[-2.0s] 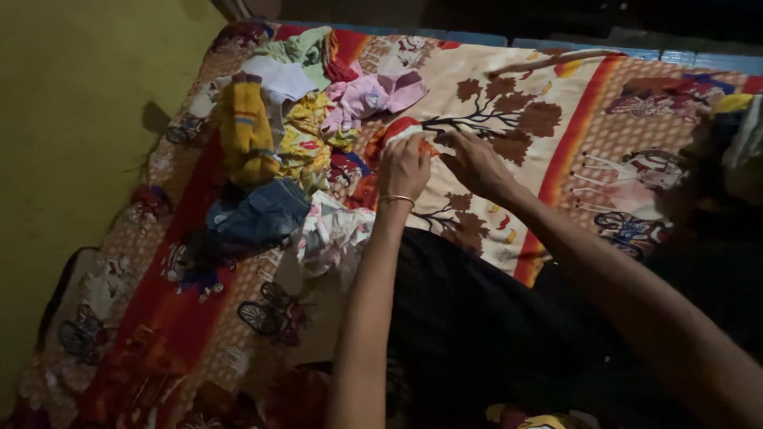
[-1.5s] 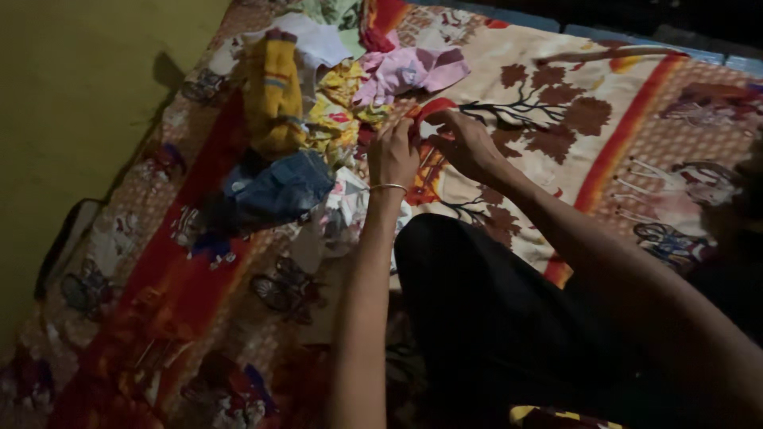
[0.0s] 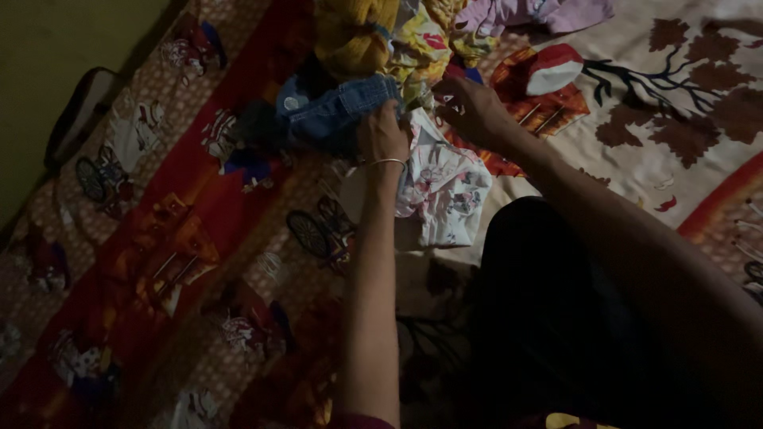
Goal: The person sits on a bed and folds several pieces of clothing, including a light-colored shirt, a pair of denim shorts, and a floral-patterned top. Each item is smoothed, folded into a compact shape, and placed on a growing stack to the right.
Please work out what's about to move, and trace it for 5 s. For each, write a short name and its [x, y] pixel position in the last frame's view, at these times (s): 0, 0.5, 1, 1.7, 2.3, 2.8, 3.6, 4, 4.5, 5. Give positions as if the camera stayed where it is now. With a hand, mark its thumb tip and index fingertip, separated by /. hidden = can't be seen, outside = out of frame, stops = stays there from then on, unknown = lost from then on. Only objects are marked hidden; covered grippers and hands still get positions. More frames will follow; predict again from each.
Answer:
small blue denim jeans: [334, 110] [334, 110] [334, 110] [324, 118] [527, 53] outside outside [681, 205] [635, 212] [635, 220]
left hand: [398, 122]/[393, 101] [395, 117]/[393, 101] [386, 113]/[379, 89] [378, 127]/[363, 101] [536, 58]/[509, 9] [712, 117]/outside outside [569, 215]/[564, 217] [528, 248]/[532, 238] [562, 192]/[538, 159]
right hand: [439, 110]/[439, 90] [437, 115]/[436, 94] [432, 120]/[432, 97] [451, 123]/[448, 99] [535, 86]/[559, 32] outside outside [640, 265]/[628, 240] [617, 289]/[604, 272] [636, 220]/[633, 201]

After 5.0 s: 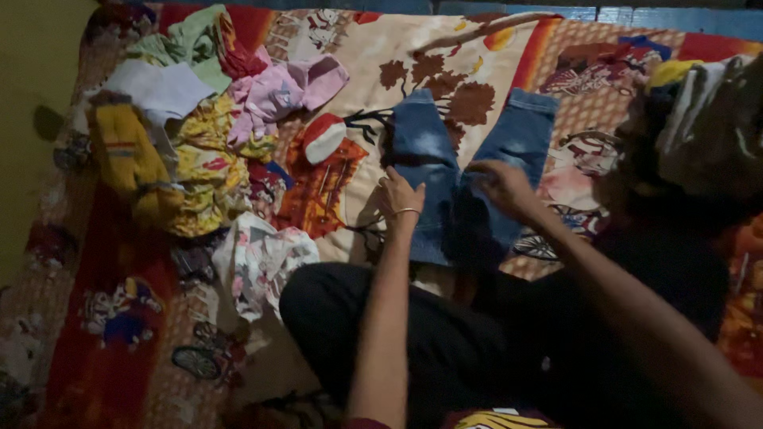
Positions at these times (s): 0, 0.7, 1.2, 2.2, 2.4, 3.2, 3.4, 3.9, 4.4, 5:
small blue denim jeans: [463, 188] [462, 190] [466, 179] [468, 173] [442, 166] [438, 165] [437, 171] [448, 151] [492, 93] [440, 180]
left hand: [423, 186]/[391, 169] [422, 112]/[408, 121] [422, 165]/[389, 149] [481, 225]/[472, 206] [438, 220]/[429, 204] [430, 224]/[395, 207] [430, 229]/[411, 220] [415, 161]/[406, 124] [464, 96]/[469, 74] [374, 173]/[386, 187]
right hand: [479, 184]/[470, 169] [424, 214]/[424, 181] [449, 186]/[446, 169] [544, 138]/[534, 126] [477, 122]/[474, 101] [464, 169]/[469, 163] [471, 175]/[463, 166] [487, 144]/[488, 111] [504, 132]/[500, 117] [510, 170]/[508, 161]

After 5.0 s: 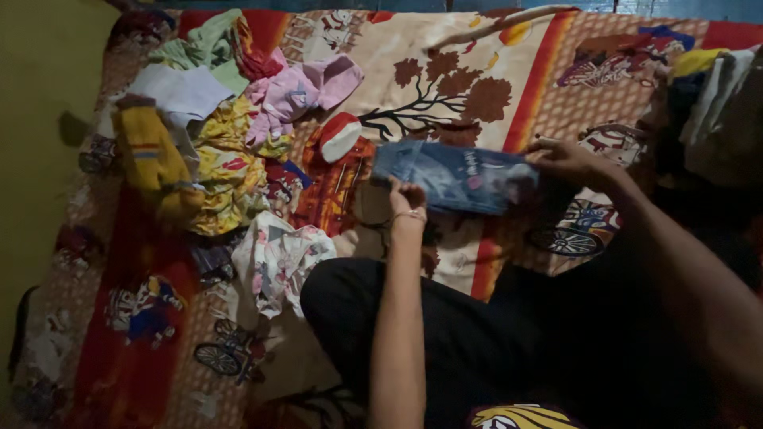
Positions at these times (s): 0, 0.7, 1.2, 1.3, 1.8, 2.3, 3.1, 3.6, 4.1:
small blue denim jeans: [455, 179] [474, 177] [476, 184] [476, 182] [449, 177] [449, 173] [456, 177] [459, 168] [487, 166]
left hand: [388, 174]/[400, 187] [435, 173]/[413, 157] [537, 182]/[502, 158] [524, 174]/[495, 155] [450, 156]/[480, 147] [464, 172]/[448, 164] [471, 185]/[448, 157] [465, 195]/[449, 168] [459, 166]/[474, 165]
right hand: [528, 167]/[525, 158] [559, 187]/[554, 165] [562, 185]/[561, 181] [565, 183]/[561, 176] [500, 162]/[508, 143] [472, 185]/[483, 153] [482, 184]/[504, 152] [498, 191]/[520, 177] [516, 167]/[529, 156]

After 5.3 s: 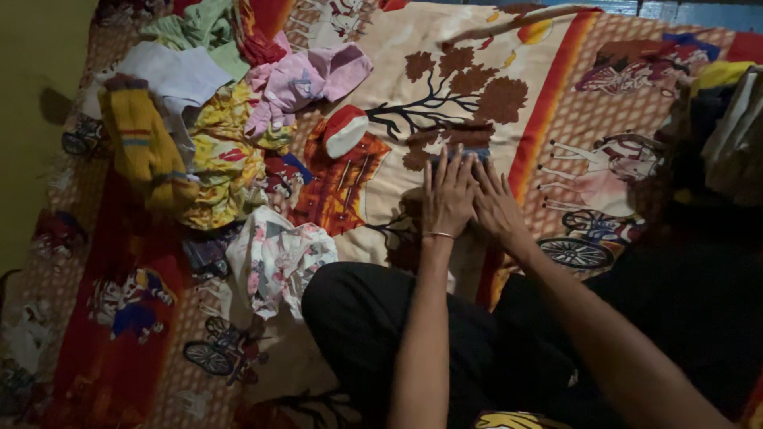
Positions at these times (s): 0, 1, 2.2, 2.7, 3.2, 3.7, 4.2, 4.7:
small blue denim jeans: [459, 176] [458, 181] [517, 203] [649, 146] outside outside outside outside
left hand: [473, 181]/[464, 150] [451, 185]/[428, 162] [485, 200]/[472, 178] [596, 127]/[580, 99] outside/[762, 121] outside/[759, 84] outside outside
right hand: [467, 203]/[465, 168] [467, 202]/[494, 172] [537, 202]/[530, 188] [696, 156]/[667, 131] outside outside outside outside

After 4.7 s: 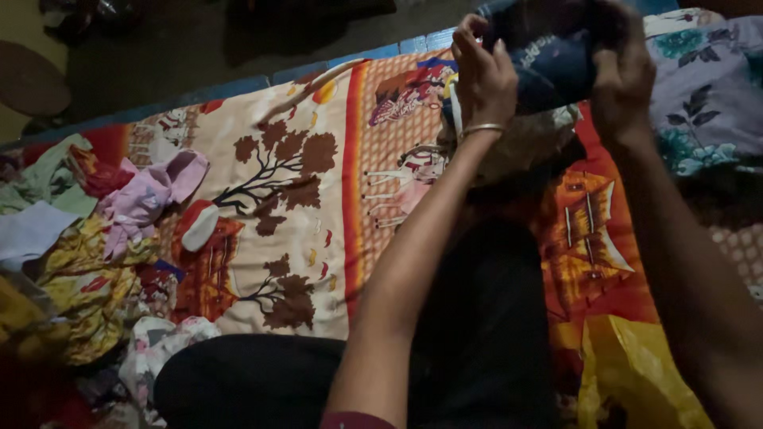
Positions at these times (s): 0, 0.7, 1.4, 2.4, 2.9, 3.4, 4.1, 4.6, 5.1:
small blue denim jeans: [546, 50] [538, 80] [519, 89] [515, 103] [505, 108] [501, 104] [530, 123] stops
left hand: [499, 36]/[480, 15] [502, 85]/[493, 30] [504, 111]/[501, 79] [501, 128]/[496, 107] [512, 121]/[498, 68] [503, 120]/[497, 75] [500, 124]/[494, 70] [448, 158]/[433, 113] [363, 188]/[351, 173]
right hand: [601, 57]/[600, 11] [590, 88]/[591, 50] [502, 79]/[516, 44] [503, 87]/[512, 54] [517, 90]/[527, 56] [517, 85]/[530, 49] [510, 100]/[516, 64] [452, 147]/[451, 112] [357, 200]/[345, 174]

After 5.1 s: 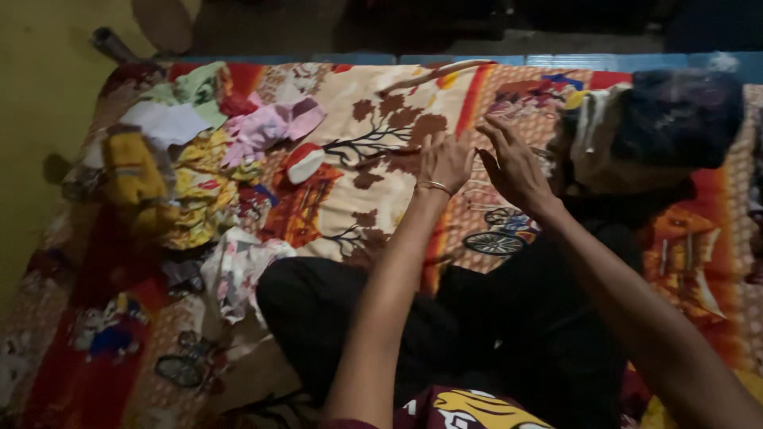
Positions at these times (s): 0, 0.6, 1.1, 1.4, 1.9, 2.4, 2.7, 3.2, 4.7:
white floral-patterned top: [242, 273] [242, 273] [242, 273] [242, 273] [242, 273] [249, 248] [239, 228] [250, 190] [334, 133]
left hand: [472, 152]/[465, 137] [392, 157]/[384, 150] [342, 157]/[335, 153] [314, 160]/[312, 163] [285, 180]/[280, 180] [281, 219]/[278, 224] [277, 181]/[273, 172] [310, 129]/[298, 120] [311, 68]/[301, 67]
right hand: [480, 152]/[479, 125] [400, 165]/[394, 157] [351, 169]/[341, 148] [336, 174]/[321, 150] [302, 172]/[290, 151] [310, 177]/[297, 158] [310, 179]/[296, 158] [330, 162]/[331, 159] [459, 141]/[456, 132]

